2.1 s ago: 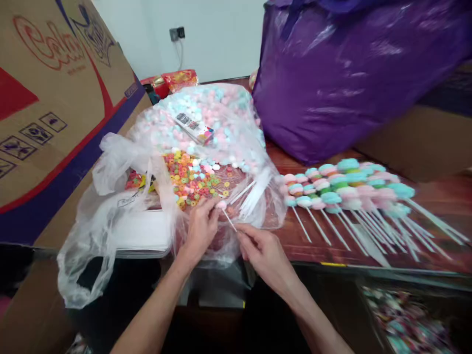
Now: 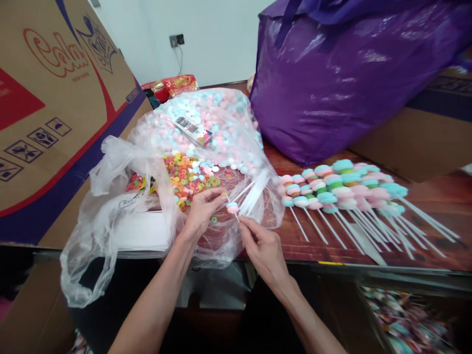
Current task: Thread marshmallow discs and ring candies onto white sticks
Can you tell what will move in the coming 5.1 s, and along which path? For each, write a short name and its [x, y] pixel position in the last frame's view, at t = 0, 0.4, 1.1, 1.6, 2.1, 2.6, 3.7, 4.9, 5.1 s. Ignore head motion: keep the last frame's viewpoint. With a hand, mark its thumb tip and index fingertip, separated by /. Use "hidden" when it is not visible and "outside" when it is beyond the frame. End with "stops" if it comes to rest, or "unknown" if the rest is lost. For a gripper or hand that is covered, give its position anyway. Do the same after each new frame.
white stick: [238, 218] [238, 218] [234, 222] [233, 221] [232, 221] [249, 216] stops
pink and blue marshmallow disc: [232, 207] [233, 208] [228, 210] [227, 209] [226, 211] [244, 210] stops
yellow ring candy: [224, 195] [224, 197] [222, 198] [219, 200] [221, 207] [241, 205] stops
pink marshmallow disc: hidden hidden hidden hidden hidden hidden [224, 200] [216, 210] [214, 211]
left hand: [231, 197]/[227, 193] [226, 195]/[226, 193] [226, 199]/[219, 197] [220, 195]/[213, 196] [221, 203]/[215, 198] unknown
right hand: [242, 225]/[233, 219] [242, 225]/[234, 219] [239, 227]/[230, 221] [237, 227]/[229, 222] [237, 226]/[232, 232] [249, 219]/[244, 224] stops

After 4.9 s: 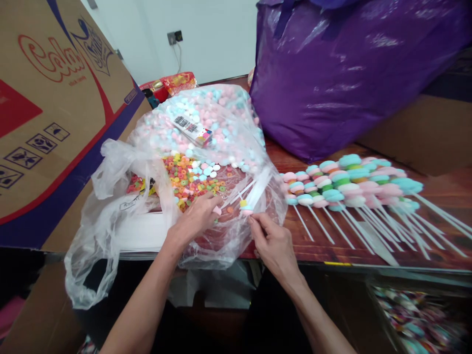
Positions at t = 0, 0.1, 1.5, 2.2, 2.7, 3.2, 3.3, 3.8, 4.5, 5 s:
white stick: [251, 218] [250, 219] [250, 217] [230, 229] [229, 231] [224, 229] [224, 230] [226, 232] [246, 220] [245, 221]
pink and blue marshmallow disc: [246, 210] [246, 210] [246, 210] [225, 224] [225, 225] [219, 223] [219, 224] [222, 226] [242, 214] [240, 215]
yellow ring candy: [243, 204] [243, 203] [243, 203] [219, 217] [219, 219] [215, 217] [214, 218] [218, 220] [240, 209] [238, 210]
pink marshmallow disc: [217, 210] [215, 211] [209, 205] [207, 203] [211, 207] [210, 208] [209, 208] [215, 212] [238, 204] [236, 205]
left hand: [215, 210]/[221, 213] [215, 209]/[219, 214] [206, 206]/[214, 205] [212, 204]/[208, 197] [215, 211]/[215, 205] [212, 210]/[212, 203] [211, 209]/[212, 203] [214, 215]/[220, 205] [211, 203]/[220, 200] [204, 204]/[208, 206]
right hand: [251, 219]/[247, 224] [250, 219]/[247, 224] [251, 220]/[246, 223] [230, 234]/[224, 237] [229, 230]/[231, 245] [223, 230]/[224, 241] [225, 231]/[224, 243] [227, 232]/[226, 243] [246, 223]/[240, 223] [245, 225]/[240, 222]

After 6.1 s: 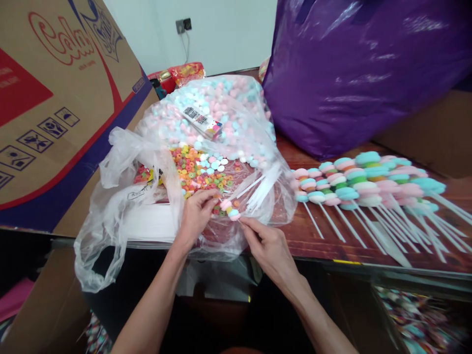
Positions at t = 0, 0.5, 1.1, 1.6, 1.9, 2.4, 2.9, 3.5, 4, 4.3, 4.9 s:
white stick: [239, 221] [238, 222] [238, 223] [241, 224] [251, 215] stops
pink and blue marshmallow disc: [234, 214] [232, 217] [232, 216] [237, 218] [247, 209] stops
yellow ring candy: [230, 209] [227, 212] [228, 211] [235, 214] [245, 204] [243, 206] stops
pink marshmallow disc: [226, 205] [223, 207] [224, 206] [234, 209] [243, 199] stops
orange ring candy: [218, 198] [217, 199] [219, 200] [231, 204] [240, 194] [238, 195] [235, 195] [236, 194] [234, 196] [236, 196] [239, 196]
pastel blue marshmallow disc: hidden hidden hidden hidden hidden hidden hidden [228, 182] [228, 188] [233, 193] [235, 192]
left hand: [216, 200]/[221, 194] [218, 198]/[217, 192] [222, 196]/[211, 196] [236, 201]/[224, 202] [225, 174]/[230, 173] [218, 167]/[221, 168] [215, 169]/[218, 164] [230, 186]/[232, 179] [225, 193]/[230, 183] [226, 197]/[238, 188] [232, 195]/[232, 186]
right hand: [244, 225]/[234, 219] [242, 227]/[233, 221] [243, 226]/[236, 229] [245, 224]/[238, 229] [253, 217]/[247, 224] [253, 219]/[245, 222] [251, 220]/[243, 221] [250, 219]/[243, 220] [248, 218]/[242, 223] [248, 217]/[244, 224] [256, 217]/[246, 225]

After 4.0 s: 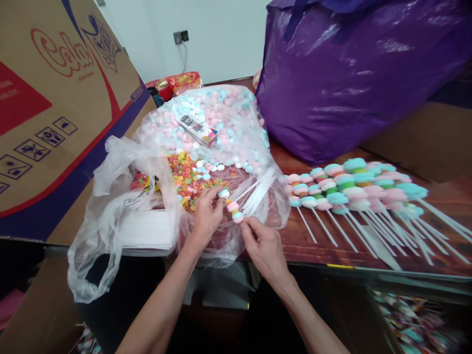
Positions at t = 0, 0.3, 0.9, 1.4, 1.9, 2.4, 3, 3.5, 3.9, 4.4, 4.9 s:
white stick: [242, 221] [244, 221] [242, 223] [410, 193] [419, 195] stops
pink and blue marshmallow disc: [237, 216] [239, 216] [239, 217] [408, 179] stops
pink marshmallow disc: [233, 206] [235, 207] [234, 208] [399, 168] [395, 168] stops
orange ring candy: [229, 202] [231, 202] [232, 202] [394, 163] [388, 163] stops
pastel blue marshmallow disc: [223, 194] [228, 198] [228, 198] [389, 158] [383, 158] stops
white stick: hidden hidden hidden hidden hidden hidden [271, 198] [265, 223] [258, 215] [257, 212] [244, 210]
left hand: [221, 199]/[225, 189] [221, 203]/[233, 194] [227, 201]/[228, 192] [217, 193]/[218, 186] [219, 183]/[226, 181] [220, 169]/[222, 171] [225, 169]/[228, 168] [219, 176]/[223, 175] [222, 165]/[228, 162] [226, 173]/[230, 173] [233, 188]/[235, 184]
right hand: [242, 224]/[238, 229] [243, 222]/[240, 230] [250, 223]/[241, 231] [416, 191]/[408, 194] [262, 203]/[257, 199] [268, 200]/[266, 191] [267, 200]/[264, 192] [261, 215]/[257, 209] [254, 214]/[252, 218] [254, 212]/[245, 205] [247, 219]/[238, 215]

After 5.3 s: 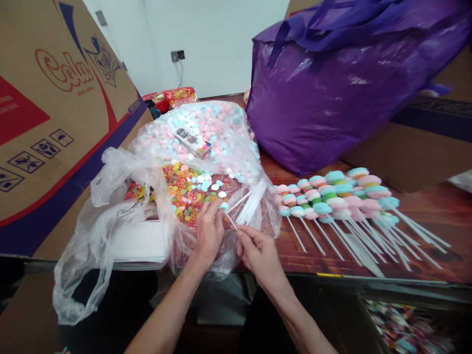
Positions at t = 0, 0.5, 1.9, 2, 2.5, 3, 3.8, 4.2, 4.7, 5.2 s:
white stick: [234, 224] [245, 223] [236, 228] [236, 229] [230, 230] [229, 231] [251, 223] [256, 225] stops
blue and pink marshmallow disc: [223, 206] [240, 216] [230, 218] [231, 219] [224, 223] [224, 226] [246, 217] [252, 219] stops
orange ring candy: hidden hidden [220, 206] [221, 207] [219, 213] [219, 218] [241, 211] [247, 213] stops
left hand: [219, 209]/[227, 202] [218, 206]/[228, 200] [221, 203]/[216, 201] [222, 204]/[216, 202] [217, 207]/[216, 207] [216, 212]/[218, 212] [220, 205]/[226, 208] [214, 199]/[220, 199] [218, 195]/[222, 190] [211, 185]/[217, 186]
right hand: [235, 230]/[227, 229] [242, 225]/[239, 236] [238, 231]/[228, 231] [238, 231]/[228, 232] [233, 233]/[228, 240] [233, 237]/[226, 243] [251, 225]/[246, 235] [258, 228]/[253, 236] stops

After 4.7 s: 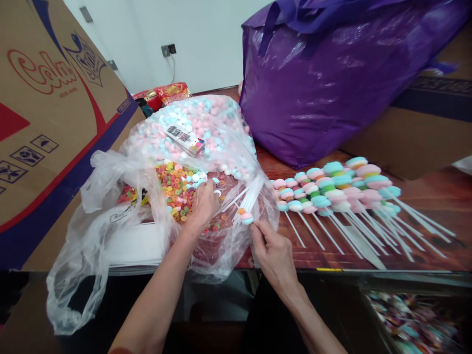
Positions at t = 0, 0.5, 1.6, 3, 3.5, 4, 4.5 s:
white stick: [252, 224] [251, 224] [240, 227] hidden [244, 222] [251, 222] [250, 222]
blue and pink marshmallow disc: [247, 218] [246, 219] [234, 222] [221, 218] [239, 216] [245, 216] [245, 217]
orange ring candy: [242, 211] [241, 212] [228, 215] hidden [236, 210] [242, 210] [241, 211]
white marshmallow disc: hidden hidden [213, 202] [219, 209] [233, 206] [237, 205] [237, 206]
left hand: [214, 193]/[217, 188] [206, 184]/[212, 184] [219, 205]/[217, 198] unknown
right hand: [253, 227]/[247, 233] [253, 227]/[247, 234] [242, 230]/[239, 238] [227, 226]/[223, 233] [246, 223]/[241, 231] [253, 226]/[245, 225] [253, 226]/[245, 227]

